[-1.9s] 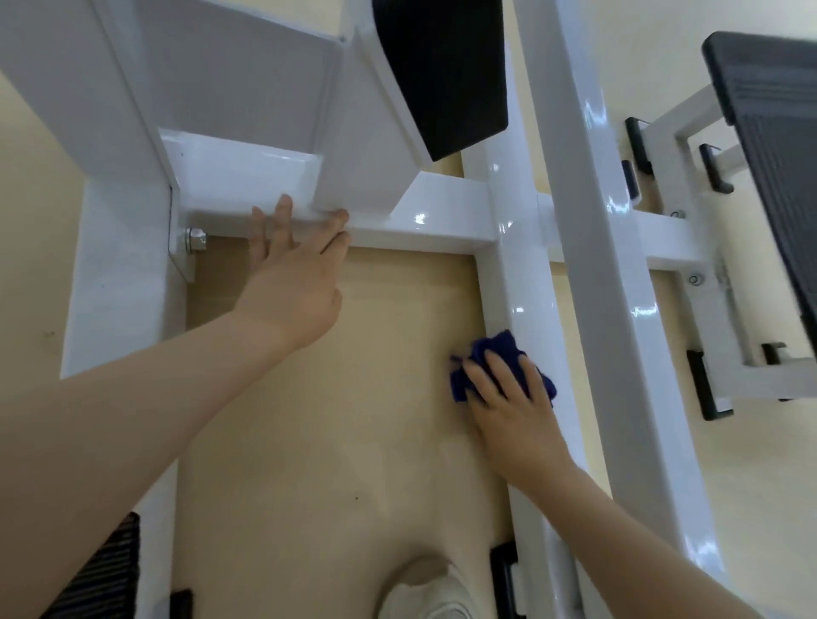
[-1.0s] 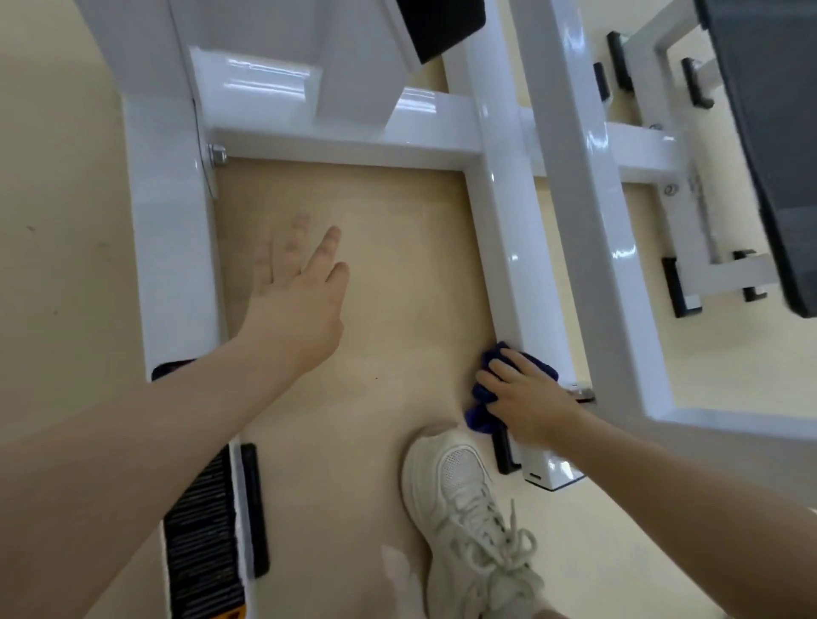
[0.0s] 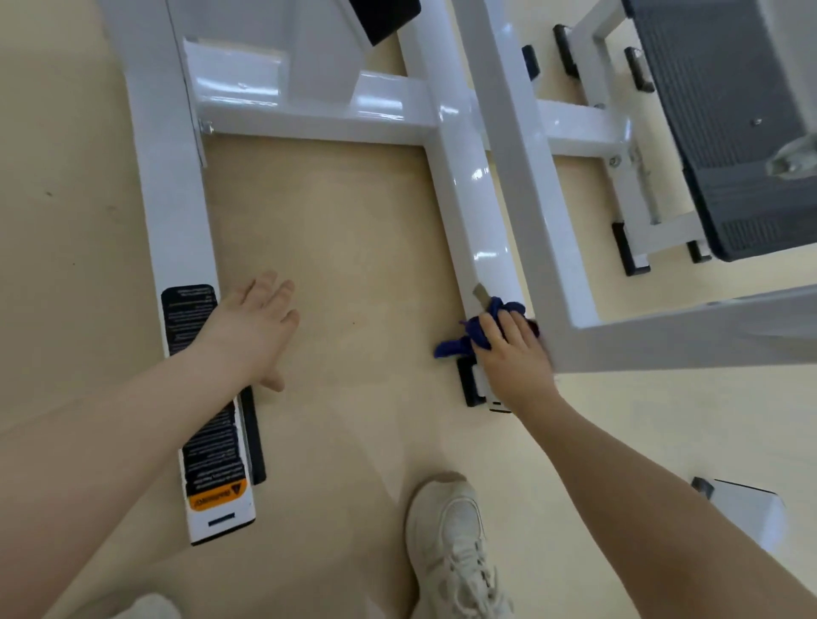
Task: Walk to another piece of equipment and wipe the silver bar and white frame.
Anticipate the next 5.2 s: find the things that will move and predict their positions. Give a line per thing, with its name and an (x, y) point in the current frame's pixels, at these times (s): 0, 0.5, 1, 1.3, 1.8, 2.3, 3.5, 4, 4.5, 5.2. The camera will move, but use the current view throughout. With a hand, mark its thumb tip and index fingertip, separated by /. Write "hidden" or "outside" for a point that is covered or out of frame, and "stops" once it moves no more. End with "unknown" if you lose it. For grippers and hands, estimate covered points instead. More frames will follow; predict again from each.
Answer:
blue cleaning cloth: (493, 328) (483, 372) (482, 366) (493, 393) (494, 344) (515, 325) (612, 299) (501, 263) outside outside
left hand: (289, 378)/(298, 302) (310, 382)/(302, 346) (280, 431)/(252, 395) (281, 427)/(257, 391) (319, 358)/(308, 362) (479, 328)/(500, 293) (455, 312)/(505, 265) (393, 279)/(442, 221) unknown
right hand: (504, 370)/(490, 349) (502, 389)/(492, 376) (511, 387)/(500, 371) (520, 412)/(505, 403) (506, 366)/(502, 359) (524, 336)/(512, 320) (624, 329)/(599, 302) (491, 277)/(473, 257) outside outside

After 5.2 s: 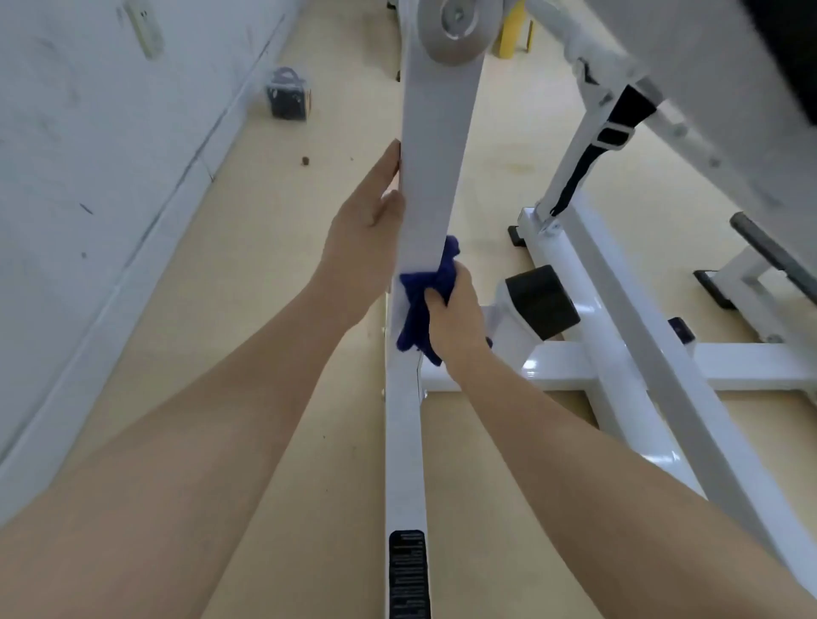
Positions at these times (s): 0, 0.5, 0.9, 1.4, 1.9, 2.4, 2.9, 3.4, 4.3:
blue cleaning cloth: (428, 300) (423, 332) (513, 330) (502, 417) (674, 588) outside (571, 468) (435, 406) outside
left hand: (398, 198)/(404, 144) (389, 360)/(398, 330) (426, 427)/(400, 382) (434, 461)/(403, 394) (482, 522)/(487, 457) (503, 579)/(510, 545) (468, 491)/(470, 443) (428, 443)/(413, 397) (404, 508)/(412, 454)
right hand: (434, 289)/(431, 263) (423, 343)/(426, 324) (505, 344)/(484, 323) (534, 439)/(508, 405) outside/(657, 605) outside (580, 470)/(564, 442) (430, 398)/(436, 395) outside/(425, 604)

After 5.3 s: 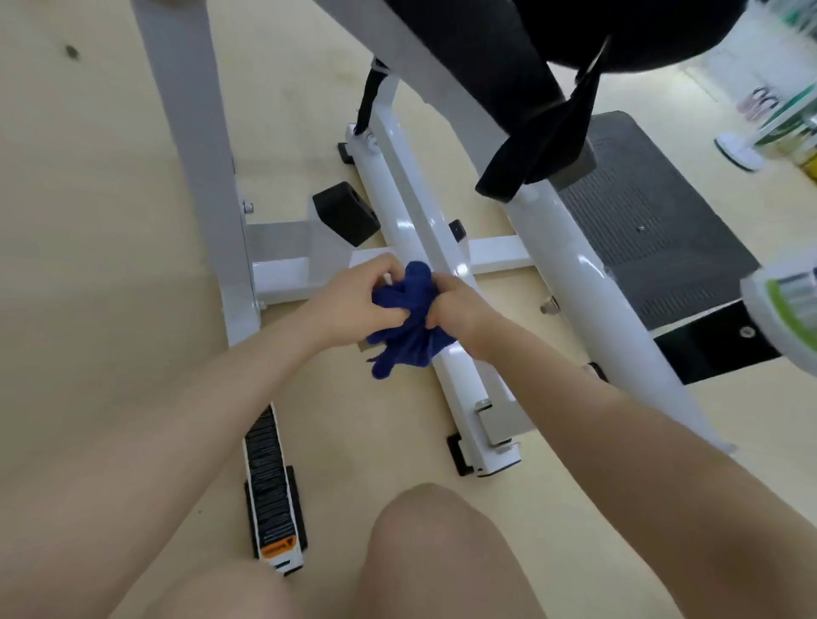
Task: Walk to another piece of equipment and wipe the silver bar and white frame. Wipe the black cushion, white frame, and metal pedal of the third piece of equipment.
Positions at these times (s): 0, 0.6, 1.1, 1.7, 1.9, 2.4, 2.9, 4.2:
blue cleaning cloth: (408, 320) (372, 279) outside hidden hidden hidden hidden outside
left hand: (406, 310)/(406, 289) (363, 257)/(376, 229) outside unknown
right hand: (431, 316)/(399, 295) (387, 255)/(382, 258) outside unknown

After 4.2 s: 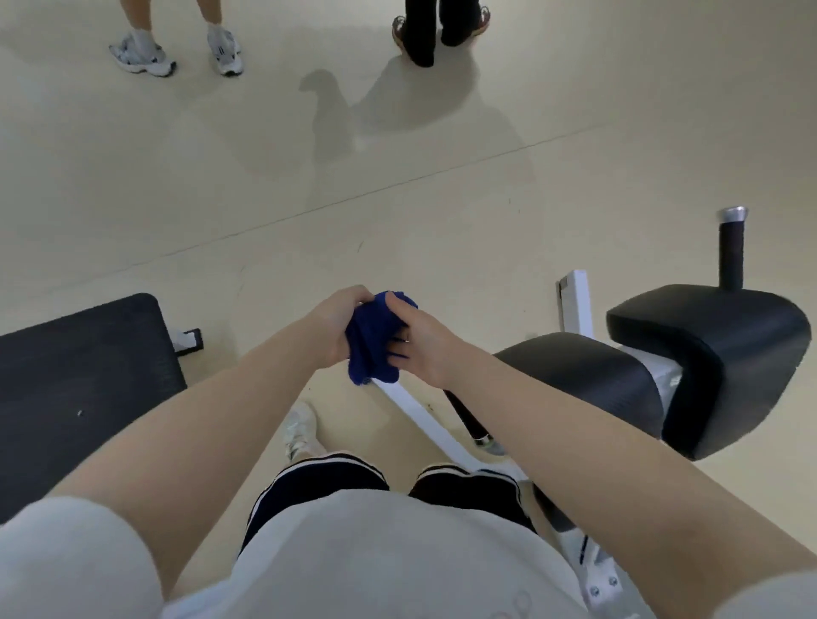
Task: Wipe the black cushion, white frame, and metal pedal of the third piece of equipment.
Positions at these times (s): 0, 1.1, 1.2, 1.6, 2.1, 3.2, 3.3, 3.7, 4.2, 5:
blue cleaning cloth: (375, 337) (585, 318) (580, 324) (634, 309) (657, 396) (643, 368) (662, 383) (648, 377) (641, 399) (631, 434)
left hand: (377, 305)/(389, 315) (605, 257)/(611, 268) (609, 241)/(607, 253) (663, 222)/(668, 247) (713, 326)/(770, 371) (709, 332)/(759, 376) (708, 332)/(760, 377) (709, 331)/(760, 376) (761, 373)/(771, 404) (724, 429)/(713, 446)
right hand: (382, 297)/(370, 311) (609, 314)/(627, 340) (602, 322)/(615, 345) (648, 307)/(678, 347) (664, 369)/(686, 397) (642, 356)/(661, 393) (661, 373)/(684, 409) (662, 390)/(660, 397) (656, 400)/(660, 423) (639, 426)/(634, 440)

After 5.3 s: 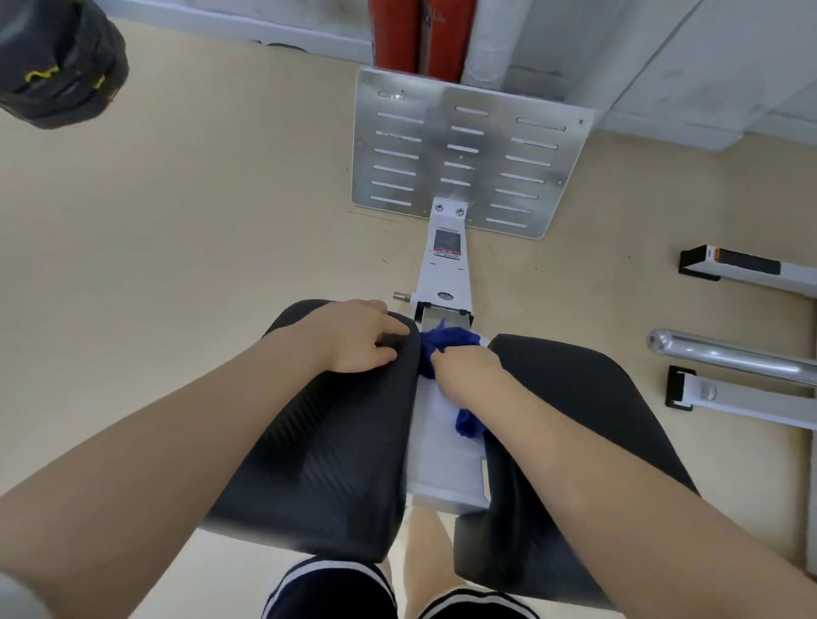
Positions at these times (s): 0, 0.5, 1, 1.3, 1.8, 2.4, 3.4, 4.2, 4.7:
blue cleaning cloth: (451, 361) (444, 318) (436, 314) (436, 275) (459, 277) (450, 284) (436, 264) (438, 301) (353, 363)
left hand: (398, 345)/(412, 328) (395, 346)/(399, 316) (410, 310)/(398, 300) (409, 261)/(415, 285) (403, 244)/(416, 271) (383, 245)/(408, 275) (390, 242)/(414, 267) (389, 229)/(390, 237) (207, 262)/(234, 257)
right hand: (454, 380)/(445, 360) (428, 349)/(420, 331) (455, 310)/(444, 296) (430, 296)/(427, 277) (448, 284)/(452, 278) (434, 293)/(432, 282) (434, 274)/(425, 269) (453, 289)/(430, 289) (377, 341)/(322, 312)

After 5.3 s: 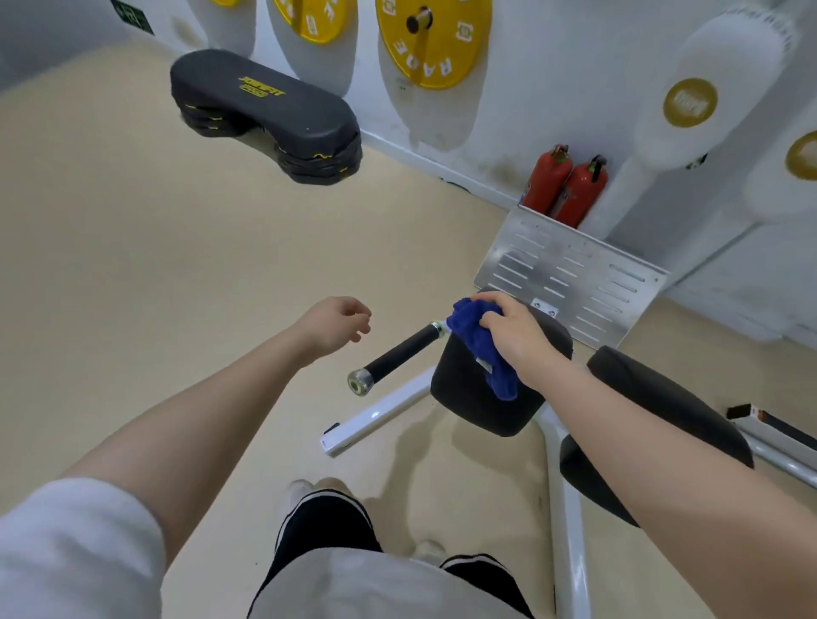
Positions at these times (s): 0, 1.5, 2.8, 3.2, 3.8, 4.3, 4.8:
blue cleaning cloth: (483, 342) (456, 317) (466, 334) (462, 338) (457, 342) (416, 355) (437, 354)
left hand: (361, 317)/(372, 319) (459, 263)/(494, 276) (485, 300)/(507, 291) (481, 301)/(505, 291) (481, 299)/(505, 288) (443, 331)/(454, 335) (437, 332)/(446, 339)
right hand: (487, 315)/(468, 297) (455, 324)/(473, 326) (460, 352)/(460, 346) unknown

